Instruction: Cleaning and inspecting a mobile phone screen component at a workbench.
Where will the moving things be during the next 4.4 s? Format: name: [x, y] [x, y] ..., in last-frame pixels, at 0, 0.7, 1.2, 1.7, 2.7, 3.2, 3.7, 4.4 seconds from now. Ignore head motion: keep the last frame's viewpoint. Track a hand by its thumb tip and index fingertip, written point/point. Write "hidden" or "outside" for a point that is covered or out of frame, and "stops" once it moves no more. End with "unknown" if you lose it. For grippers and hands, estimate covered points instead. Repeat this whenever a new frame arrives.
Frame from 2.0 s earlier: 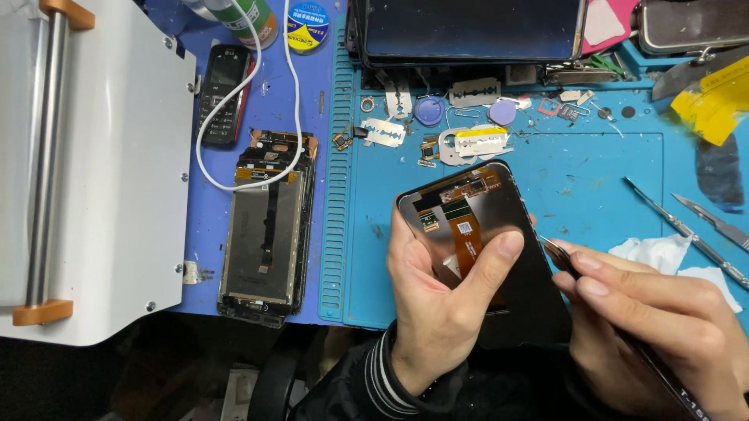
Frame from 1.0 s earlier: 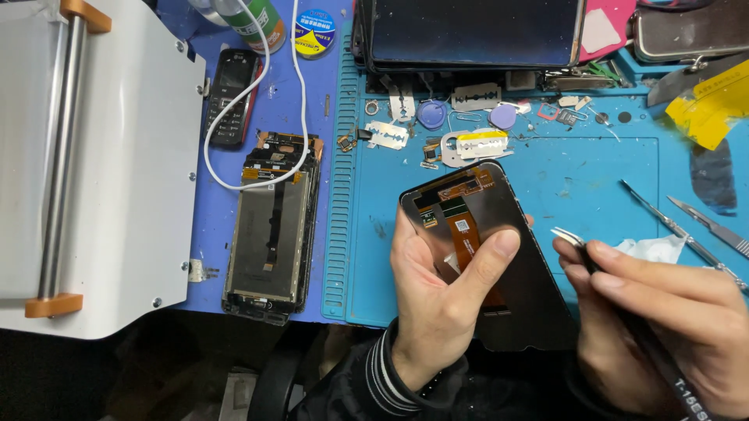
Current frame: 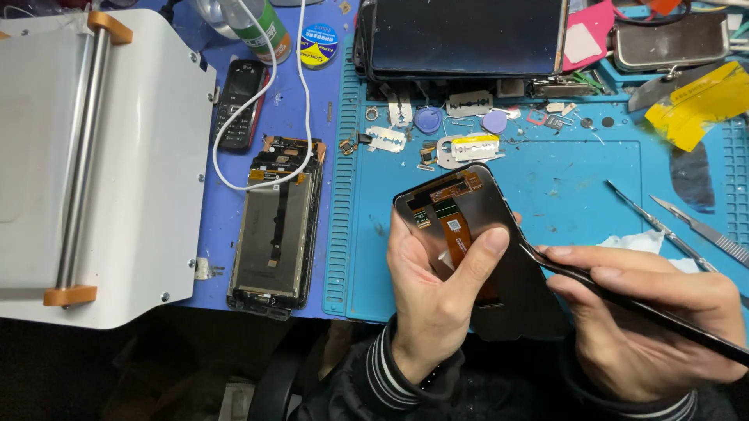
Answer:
phone screen with orange flex cable: [480, 253] [481, 254] [487, 256] [488, 254] [489, 259] [488, 258] [490, 259] [497, 264]
black curved tweezers: [641, 308] [644, 308] [645, 314] [649, 322] [641, 324] [645, 312] [647, 316] [705, 300]
left hand: [501, 241]/[462, 184] [509, 246]/[475, 197] [516, 251]/[482, 204] [510, 241]/[472, 180] [517, 253]/[481, 187] [513, 246]/[478, 187] [517, 248]/[482, 189] [524, 240]/[493, 187]
right hand: [552, 288]/[598, 268] [567, 276]/[598, 266] [574, 281]/[595, 270] [575, 290]/[631, 274] [572, 314]/[577, 271] [570, 283]/[615, 269] [580, 294]/[586, 280] [623, 248]/[663, 240]

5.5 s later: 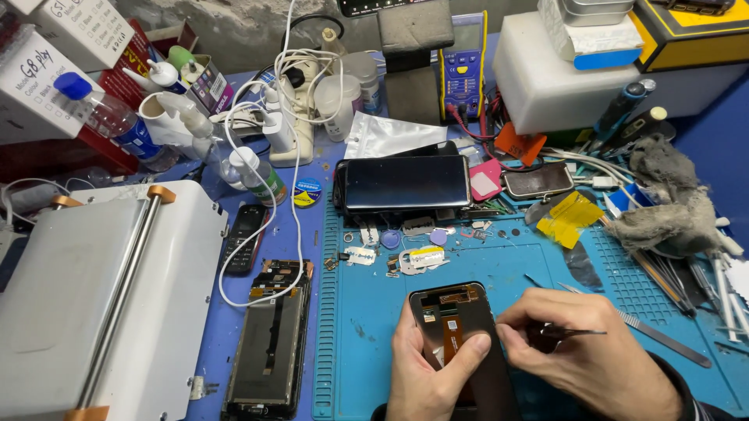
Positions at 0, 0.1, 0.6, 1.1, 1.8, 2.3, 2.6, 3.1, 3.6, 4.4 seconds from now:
black curved tweezers: [562, 332] [556, 332] [554, 340] [570, 367] [565, 344] [645, 323] [688, 312] [683, 304] stops
left hand: [480, 345]/[461, 302] [481, 344]/[461, 300] [475, 336]/[457, 296] [466, 333]/[447, 297] [461, 327]/[439, 299] [461, 328]/[441, 298] [470, 329]/[440, 283] [470, 328]/[430, 272] [476, 327]/[434, 272] [472, 325]/[435, 276]
right hand: [504, 346]/[508, 339] [505, 344]/[509, 338] [506, 341]/[510, 334] [497, 354]/[494, 342] [513, 349]/[505, 323] [675, 375]/[632, 366] [676, 324]/[657, 295] outside [724, 272]/[719, 262] outside

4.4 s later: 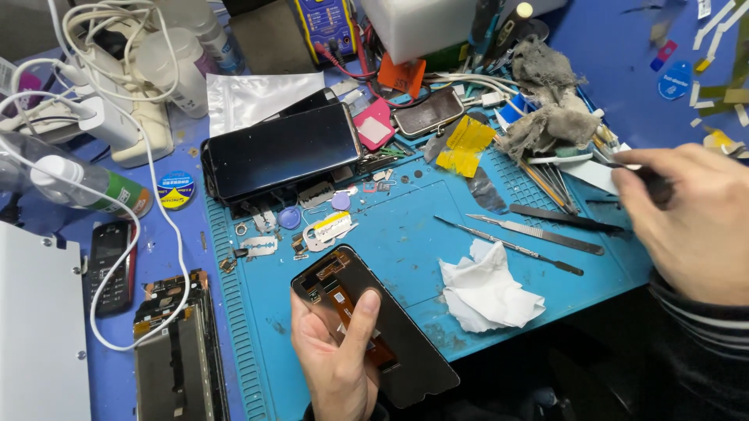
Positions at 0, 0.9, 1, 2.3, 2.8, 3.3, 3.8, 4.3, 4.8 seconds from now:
phone screen with orange flex cable: [372, 326] [369, 324] [368, 324] [363, 339] [364, 340] [356, 339] [347, 342] [345, 340] [327, 336]
black plastic sheet: [655, 185] [560, 221] [566, 218] [580, 203] [580, 203] [580, 203] [580, 203] hidden hidden
thin dark gray plastic film: [485, 191] [485, 191] [485, 191] [485, 167] [499, 183] [522, 213] [481, 252] [444, 287] [451, 304]
white paper strip: [591, 175] [531, 230] stops
left hand: [375, 301]/[328, 258] [371, 299]/[330, 263] [371, 300]/[327, 261] [365, 309]/[330, 267] [367, 309]/[335, 272] [360, 308]/[330, 274] [349, 311]/[326, 289] [345, 313]/[316, 280] [336, 317]/[289, 284]
right hand: [625, 171]/[628, 149] [580, 194]/[581, 171] [586, 194]/[585, 173] [494, 185]/[487, 166] [507, 188]/[507, 171] [513, 218]/[529, 194] [410, 305]/[408, 300] [405, 306]/[410, 290] [401, 314]/[406, 298]

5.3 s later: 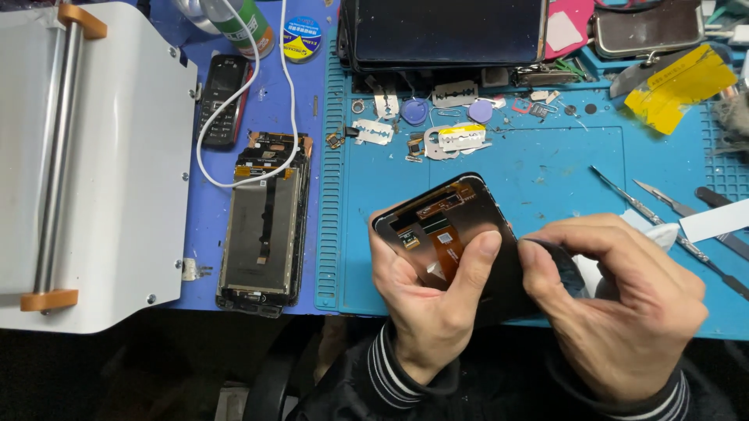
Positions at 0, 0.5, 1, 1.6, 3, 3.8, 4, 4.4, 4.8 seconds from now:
phone screen with orange flex cable: [456, 251] [460, 261] [456, 262] [473, 269] [478, 272] [477, 268] [473, 265] [485, 268] [477, 265]
thin dark gray plastic film: [562, 267] [553, 262] [559, 288] [567, 281] [572, 259] [574, 240] [565, 250] [579, 226] [565, 246]
left hand: [490, 244]/[439, 210] [497, 251]/[442, 222] [486, 245]/[440, 213] [502, 255]/[451, 214] [513, 255]/[468, 216] [520, 253]/[472, 215] [510, 245]/[469, 213] [525, 254]/[481, 217] [516, 250]/[475, 212]
right hand: [520, 252]/[545, 241] [517, 249]/[538, 242] [520, 273]/[539, 259] [526, 265]/[545, 251] [529, 235]/[550, 230] [528, 213]/[543, 205] [521, 232]/[534, 226] [532, 209]/[546, 203] [525, 226]/[537, 216]

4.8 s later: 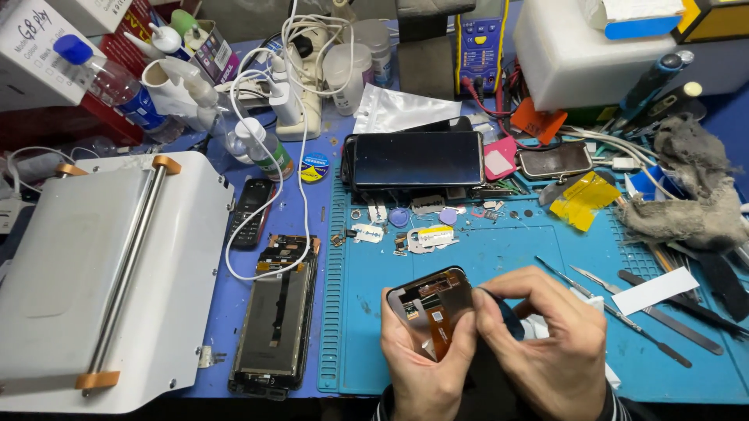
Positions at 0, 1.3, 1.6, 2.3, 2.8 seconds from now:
thin dark gray plastic film: [507, 316] [518, 310] [520, 302] [518, 318] [512, 320]
left hand: [475, 322]/[442, 295] [486, 323]/[453, 288] [485, 329]/[451, 296] stops
right hand: [478, 303]/[484, 295] [488, 295]/[493, 292] [489, 294]/[498, 291] [487, 301]/[499, 292] [483, 302]/[493, 292]

